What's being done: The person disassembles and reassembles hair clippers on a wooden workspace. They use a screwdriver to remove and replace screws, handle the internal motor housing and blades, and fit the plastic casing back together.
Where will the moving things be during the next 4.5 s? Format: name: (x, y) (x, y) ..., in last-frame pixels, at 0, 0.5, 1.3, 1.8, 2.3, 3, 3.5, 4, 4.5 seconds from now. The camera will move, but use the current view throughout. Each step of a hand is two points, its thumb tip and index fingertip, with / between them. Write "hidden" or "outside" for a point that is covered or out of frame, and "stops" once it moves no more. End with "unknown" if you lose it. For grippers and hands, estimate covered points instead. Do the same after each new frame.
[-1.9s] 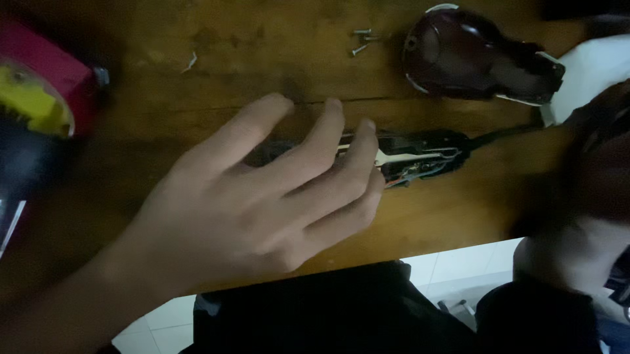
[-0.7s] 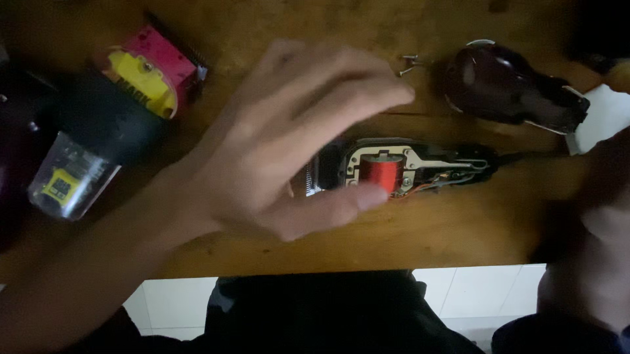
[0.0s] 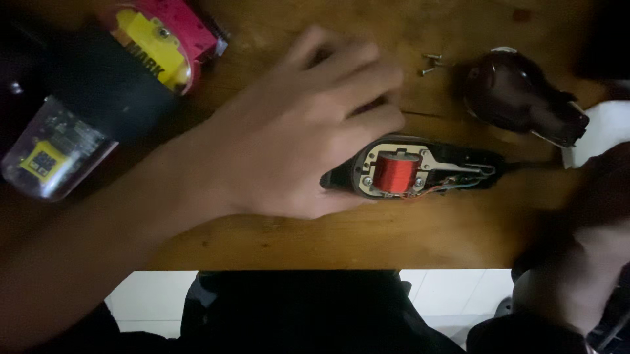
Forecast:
black hair clipper with exposed motor: (408, 169) (411, 158) (387, 164) (394, 160) (394, 168) (395, 169) (394, 166) (392, 164) (405, 164)
small yellow-handled screwdriver: hidden hidden (495, 217) (529, 181) (474, 178) (476, 175) (462, 199) (447, 212) (477, 196)
left hand: (379, 196)/(395, 118) (381, 186)/(393, 122) (368, 207)/(354, 149) (363, 201)/(361, 144) (362, 207)/(383, 127) (366, 206)/(387, 123) (369, 207)/(385, 124) (365, 199)/(390, 122) (386, 158)/(385, 146)

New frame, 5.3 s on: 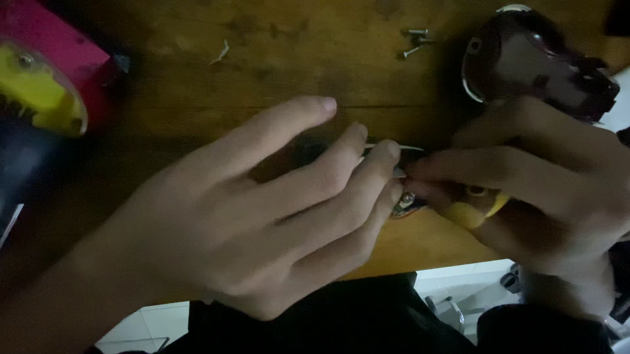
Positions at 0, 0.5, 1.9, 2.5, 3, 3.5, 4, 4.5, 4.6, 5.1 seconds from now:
black hair clipper with exposed motor: (406, 185) (408, 202) (388, 220) (384, 245) (361, 240) (361, 232) (364, 236) (373, 245) (374, 233) (373, 248)
small yellow-handled screwdriver: (472, 206) (495, 236) (458, 200) (472, 220) stops
large red and white screwdriver: hidden hidden hidden hidden hidden hidden (612, 215) (571, 260) (570, 262) (573, 257)
metal clipper taper lever: hidden hidden (350, 235) (338, 250) (336, 247) (341, 234) (346, 237) (351, 246) (353, 236) (352, 247)
left hand: (371, 204)/(383, 180) (355, 222)/(377, 212) (339, 255)/(392, 201) (329, 258)/(372, 211) (319, 252)/(352, 211) (324, 249)/(354, 198) (333, 266)/(352, 201) (334, 277)/(353, 200) (332, 271)/(345, 193) (337, 284)/(352, 201)
right hand: (415, 186)/(434, 159) (429, 209)/(472, 155) (458, 234)/(473, 163) outside unknown

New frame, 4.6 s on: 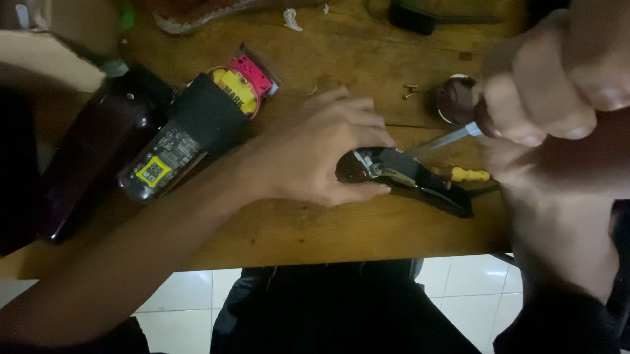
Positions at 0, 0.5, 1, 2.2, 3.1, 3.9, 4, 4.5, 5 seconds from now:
large red and white screwdriver: (487, 125) (486, 120) (482, 111) (492, 118) (498, 132) (497, 119) (493, 111) (503, 108) (512, 102)
metal clipper taper lever: (391, 177) (391, 177) (392, 166) (387, 162) (387, 159) (384, 158) (386, 157) (391, 154) (394, 155)
right hand: (615, 68)/(604, 104) (614, 89)/(604, 112) (621, 106)/(604, 107) (582, 128)/(568, 130) outside outside/(619, 106) outside/(616, 107) (629, 113)/(608, 109) outside/(610, 117)

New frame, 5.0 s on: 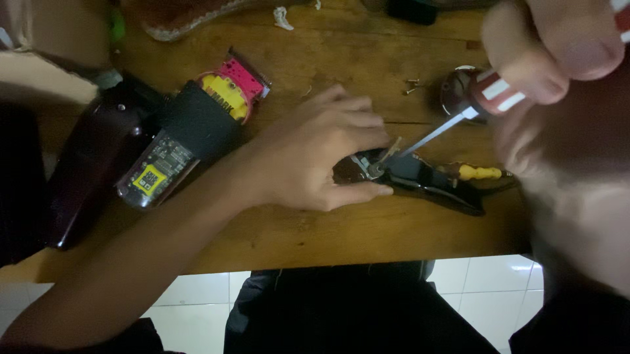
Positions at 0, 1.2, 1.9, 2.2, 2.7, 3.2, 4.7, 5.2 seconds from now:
black hair clipper with exposed motor: (408, 174) (406, 180) (403, 177) (402, 176) (403, 175) (403, 176) (387, 171) (387, 168)
large red and white screwdriver: (497, 95) (503, 111) (495, 104) (509, 105) (515, 118) (509, 86) (438, 157) (465, 175)
metal clipper taper lever: (387, 154) (386, 159) (381, 159) (383, 158) (383, 158) (385, 159) (384, 159) (397, 172)
right hand: outside/(605, 106) (617, 121)/(611, 137) (601, 117)/(594, 116) (592, 118)/(584, 121) (569, 113)/(564, 121) (566, 133)/(562, 136) (389, 173)/(391, 139) (425, 185)/(418, 152)

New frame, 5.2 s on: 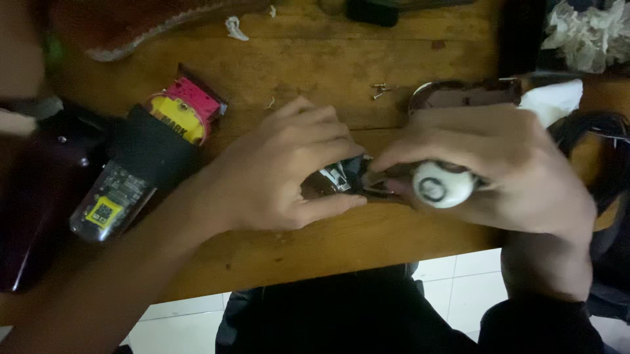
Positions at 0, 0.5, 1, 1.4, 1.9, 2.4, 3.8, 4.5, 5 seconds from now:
black hair clipper with exposed motor: (362, 179) (381, 181) (376, 184) (375, 184) (377, 180) (378, 182) (351, 179) (332, 181) (331, 183)
large red and white screwdriver: (443, 184) (458, 58) (407, 92) (400, 93) (381, 99) (505, 86) (409, 188) (389, 178) (391, 198)
metal clipper taper lever: (374, 179) hidden hidden hidden hidden (427, 42) stops
right hand: (402, 194)/(393, 161) (444, 78)/(452, 34) (426, 83)/(382, 58) (417, 79)/(371, 60) (395, 86)/(374, 65) (457, 109)/(470, 69) (358, 189)/(359, 161) (345, 191)/(352, 167) (351, 198)/(361, 183)

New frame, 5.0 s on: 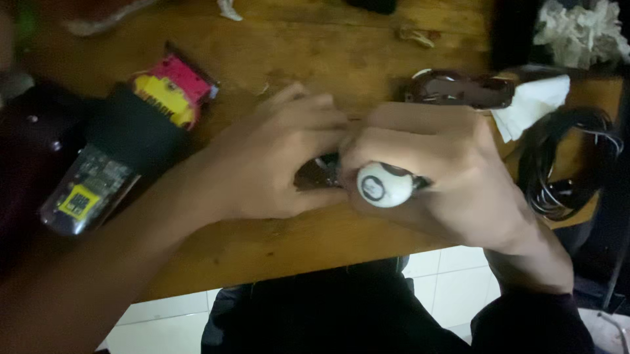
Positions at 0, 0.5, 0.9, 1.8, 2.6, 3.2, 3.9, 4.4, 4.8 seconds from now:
black hair clipper with exposed motor: (325, 171) (378, 177) (382, 172) (383, 174) (371, 174) (371, 173) (419, 176) (448, 135) (441, 129)
large red and white screwdriver: (387, 184) (622, 56) (547, 64) (540, 61) (531, 78) (449, 208) (536, 197) (557, 181) (545, 182)
left hand: (347, 206)/(352, 155) (359, 203)/(361, 154) (365, 201)/(367, 152) (367, 204)/(367, 154) (350, 199)/(351, 159) (356, 201)/(356, 151) (387, 252)/(395, 172) (460, 202)/(445, 150) (463, 146)/(462, 98)
right hand: (346, 185)/(357, 168) (510, 87)/(529, 71) (496, 78)/(515, 60) (491, 72)/(520, 47) (483, 86)/(501, 64) (408, 211)/(420, 164) (455, 206)/(469, 173) (474, 178)/(483, 155) (464, 176)/(474, 147)

